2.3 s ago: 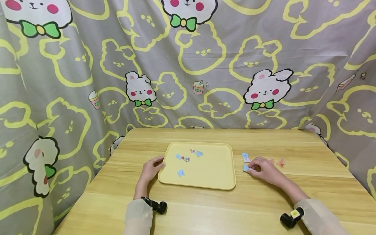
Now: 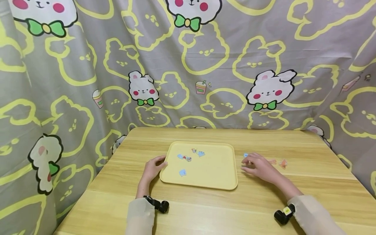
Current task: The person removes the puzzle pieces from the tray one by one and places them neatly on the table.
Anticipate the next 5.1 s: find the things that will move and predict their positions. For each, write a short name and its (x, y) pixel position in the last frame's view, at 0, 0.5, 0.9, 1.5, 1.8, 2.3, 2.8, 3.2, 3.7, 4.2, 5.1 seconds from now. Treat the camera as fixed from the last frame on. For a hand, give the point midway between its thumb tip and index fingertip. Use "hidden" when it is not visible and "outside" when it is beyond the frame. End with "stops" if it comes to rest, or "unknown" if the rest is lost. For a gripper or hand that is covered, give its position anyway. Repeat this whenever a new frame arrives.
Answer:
right hand: (243, 168) (235, 164) (228, 161) (222, 158) (219, 157) (213, 157) (205, 157) (201, 157) stops

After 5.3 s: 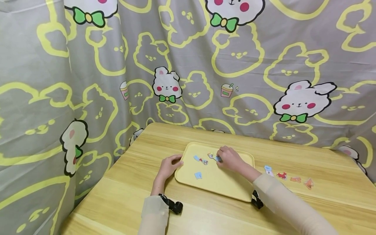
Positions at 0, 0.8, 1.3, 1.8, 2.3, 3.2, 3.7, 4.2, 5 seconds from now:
long blue and yellow puzzle piece: (214, 157) (215, 158) (213, 155) (214, 157) (218, 158) (228, 162) (232, 163) (238, 164) (248, 166)
right hand: (219, 161) (219, 162) (217, 160) (218, 162) (223, 163) (233, 167) (236, 168) (242, 169) (253, 172)

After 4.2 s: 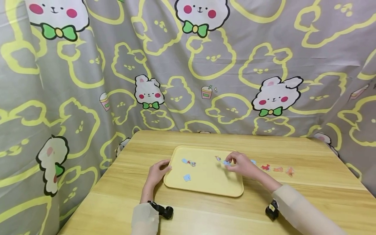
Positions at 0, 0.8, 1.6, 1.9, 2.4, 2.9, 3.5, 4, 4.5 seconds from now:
long blue and yellow puzzle piece: (223, 161) (232, 163) (242, 165) (249, 167) (257, 171) (266, 174) (272, 178) stops
right hand: (227, 166) (237, 168) (247, 171) (253, 172) (261, 175) (269, 179) (277, 184) stops

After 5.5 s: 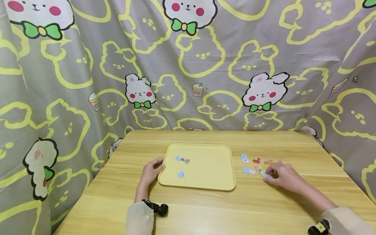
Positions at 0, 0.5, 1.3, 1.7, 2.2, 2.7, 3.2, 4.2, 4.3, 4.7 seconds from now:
right hand: (267, 179) (262, 176) (241, 170) (229, 169) (210, 171) (198, 172) (188, 175) (180, 177) stops

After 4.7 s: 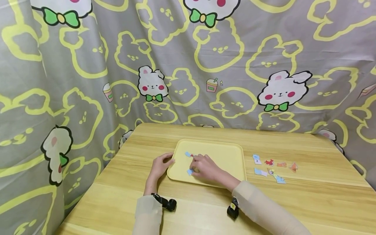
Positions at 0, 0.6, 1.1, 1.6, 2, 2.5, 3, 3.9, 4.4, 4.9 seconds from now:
small light blue puzzle piece: (190, 172) (191, 172) (191, 169) (192, 165) (195, 165) (204, 165) (213, 164) (239, 164) (258, 167) (270, 169)
right hand: (191, 174) (192, 174) (192, 171) (192, 168) (196, 167) (204, 168) (214, 167) (241, 167) (261, 169) (272, 171)

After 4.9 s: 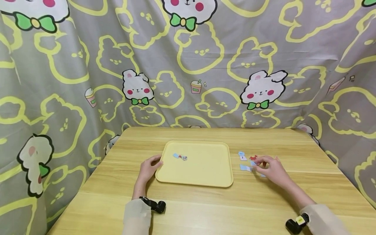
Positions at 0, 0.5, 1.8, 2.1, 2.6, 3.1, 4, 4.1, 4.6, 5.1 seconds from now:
small light blue puzzle piece: (254, 164) (263, 165) (272, 169) stops
right hand: (256, 166) (266, 168) (276, 172) (275, 172) (276, 172) (274, 171) (253, 164) (249, 163) (227, 160) (210, 160)

